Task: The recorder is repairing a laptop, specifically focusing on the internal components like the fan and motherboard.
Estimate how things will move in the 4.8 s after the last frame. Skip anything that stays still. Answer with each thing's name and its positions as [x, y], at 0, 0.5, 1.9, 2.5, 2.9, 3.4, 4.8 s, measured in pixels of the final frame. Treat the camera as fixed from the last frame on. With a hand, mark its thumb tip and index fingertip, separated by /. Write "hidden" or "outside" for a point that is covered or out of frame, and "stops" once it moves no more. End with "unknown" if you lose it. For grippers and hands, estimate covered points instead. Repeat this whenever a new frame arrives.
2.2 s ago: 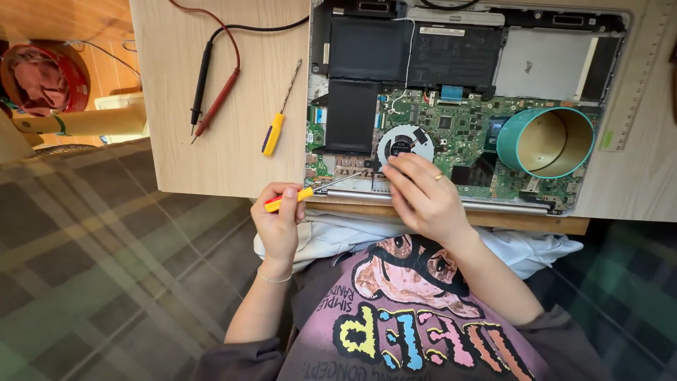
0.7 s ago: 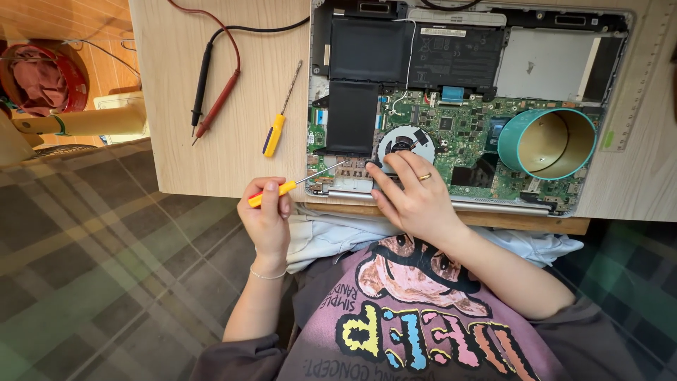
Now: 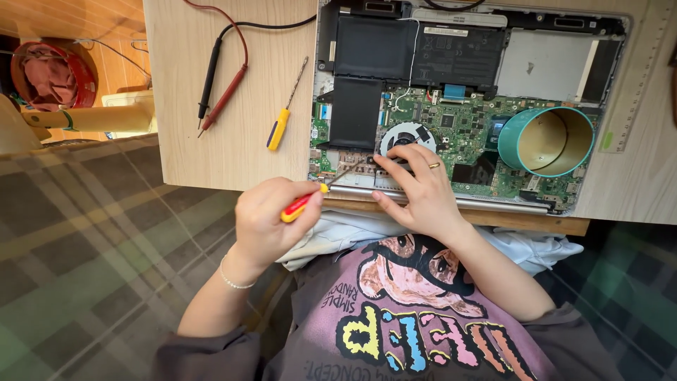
yellow and red screwdriver: [320, 190] [335, 189] hidden hidden hidden hidden hidden
left hand: [318, 194]/[314, 187] [341, 188]/[336, 182] [356, 189]/[349, 182] [368, 178]/[359, 163] [374, 190]/[378, 168] [372, 186]/[370, 162] [343, 180]/[341, 175]

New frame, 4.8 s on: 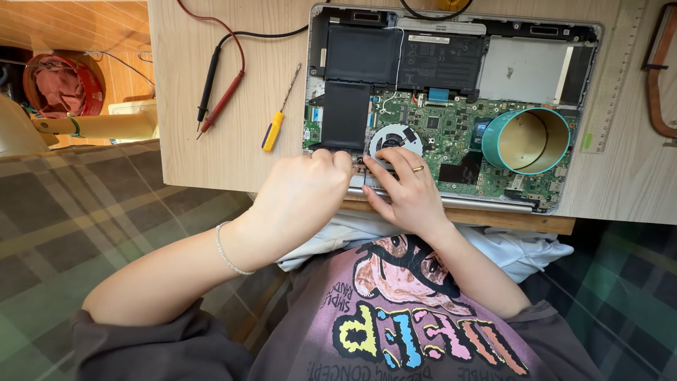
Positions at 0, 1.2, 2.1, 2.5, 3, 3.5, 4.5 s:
left hand: [330, 177]/[327, 172] [358, 182]/[357, 157] [364, 197]/[359, 188] [367, 187]/[363, 177] [367, 191]/[364, 188] [333, 183]/[326, 173] [300, 181]/[303, 165]
right hand: [367, 188]/[368, 159] [369, 192]/[374, 162] [371, 193]/[375, 165] [371, 191]/[374, 164] [369, 196]/[374, 167] [367, 190]/[370, 164] [388, 212]/[388, 188]

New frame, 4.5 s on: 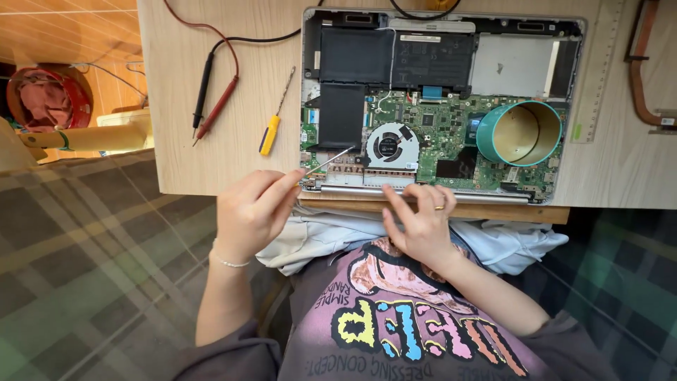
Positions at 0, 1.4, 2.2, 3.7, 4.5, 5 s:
yellow and red screwdriver: [305, 175] [267, 151] [274, 147] [241, 171] [254, 162] [262, 159]
teal round tin: [519, 133] [519, 133] [615, 156] [598, 152] [598, 152] [610, 152]
left hand: [297, 187]/[300, 171] [279, 157]/[277, 143] [285, 152]/[285, 143] [255, 169]/[258, 160] [270, 166]/[272, 154] [277, 160]/[278, 147]
right hand: [385, 213]/[385, 189] [479, 178]/[549, 153] [568, 165]/outside [356, 207]/[356, 171] [534, 163]/[635, 118] [575, 175]/[674, 154]

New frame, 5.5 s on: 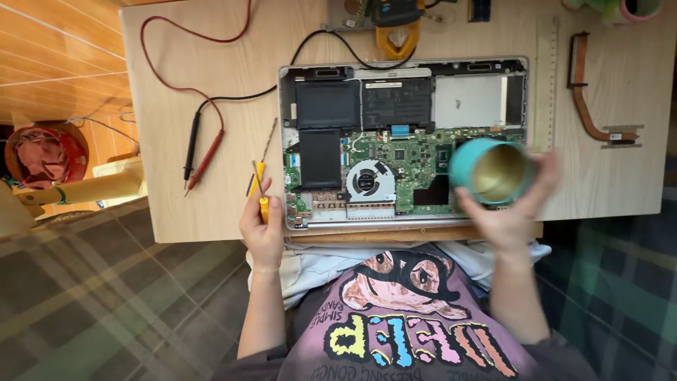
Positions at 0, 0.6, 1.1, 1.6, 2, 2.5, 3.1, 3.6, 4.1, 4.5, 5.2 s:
yellow and red screwdriver: [262, 197] [380, 243] [393, 237] [395, 235] [395, 233] [374, 234] [377, 222] [390, 224] [379, 226] [296, 241] [252, 234]
teal round tin: [491, 171] [437, 192] [430, 197] [426, 198] [425, 197] [426, 196] [425, 194] [424, 194] [426, 191] [433, 177] [430, 169]
left hand: [276, 199]/[266, 182] [374, 264]/[372, 244] [398, 255]/[393, 234] [401, 251]/[394, 233] [400, 249]/[394, 230] [375, 242]/[369, 228] [379, 230]/[373, 218] [394, 231]/[389, 219] [379, 234]/[373, 223] [293, 247]/[285, 235] [254, 239]/[243, 233]
right hand: [463, 191]/[556, 154] [409, 215]/[491, 202] [408, 218]/[475, 205] [406, 219]/[460, 199] [405, 219]/[457, 197] [406, 218]/[458, 192] [404, 216]/[457, 188] [404, 217]/[456, 189] [405, 213]/[460, 185] [413, 201]/[476, 162] [300, 212]/[294, 184]

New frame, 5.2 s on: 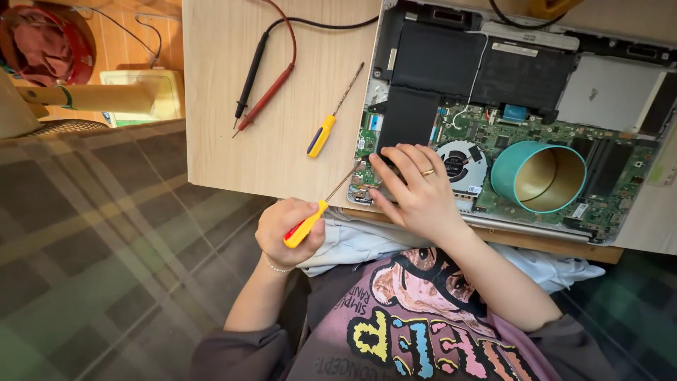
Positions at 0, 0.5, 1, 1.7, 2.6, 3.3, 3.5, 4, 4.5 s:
yellow and red screwdriver: [320, 207] [330, 204] [333, 203] [300, 193] [339, 198] hidden hidden hidden hidden
left hand: [321, 213]/[312, 205] [331, 212]/[323, 202] [335, 211]/[327, 202] [295, 211]/[291, 194] [340, 201]/[338, 201] [367, 189]/[364, 174] [376, 191]/[379, 167] [376, 195]/[378, 169] [375, 187]/[372, 166]

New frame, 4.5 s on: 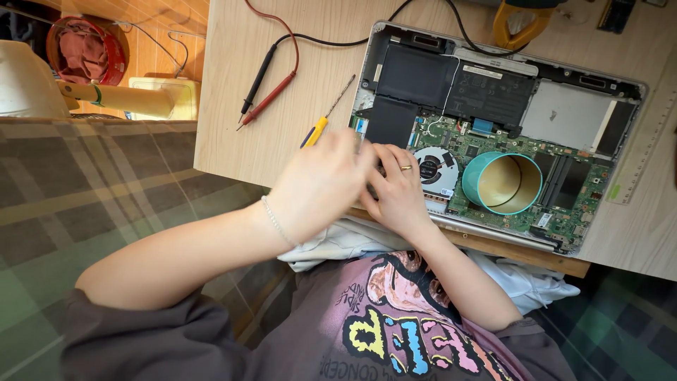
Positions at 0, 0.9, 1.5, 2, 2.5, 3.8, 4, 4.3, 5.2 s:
left hand: [352, 170]/[350, 151] [351, 173]/[355, 150] [356, 185]/[361, 174] [339, 167]/[336, 162] [340, 174]/[338, 165] [331, 165]/[332, 153] [345, 175]/[349, 162] [358, 181]/[356, 177] [367, 156]/[365, 153]
right hand: [360, 188]/[362, 163] [358, 185]/[361, 163] [359, 188]/[362, 163] [361, 182]/[364, 155] [366, 188]/[367, 170] [353, 210]/[367, 160] [354, 209]/[369, 167] [356, 207]/[371, 169] [613, 220]/[668, 218]

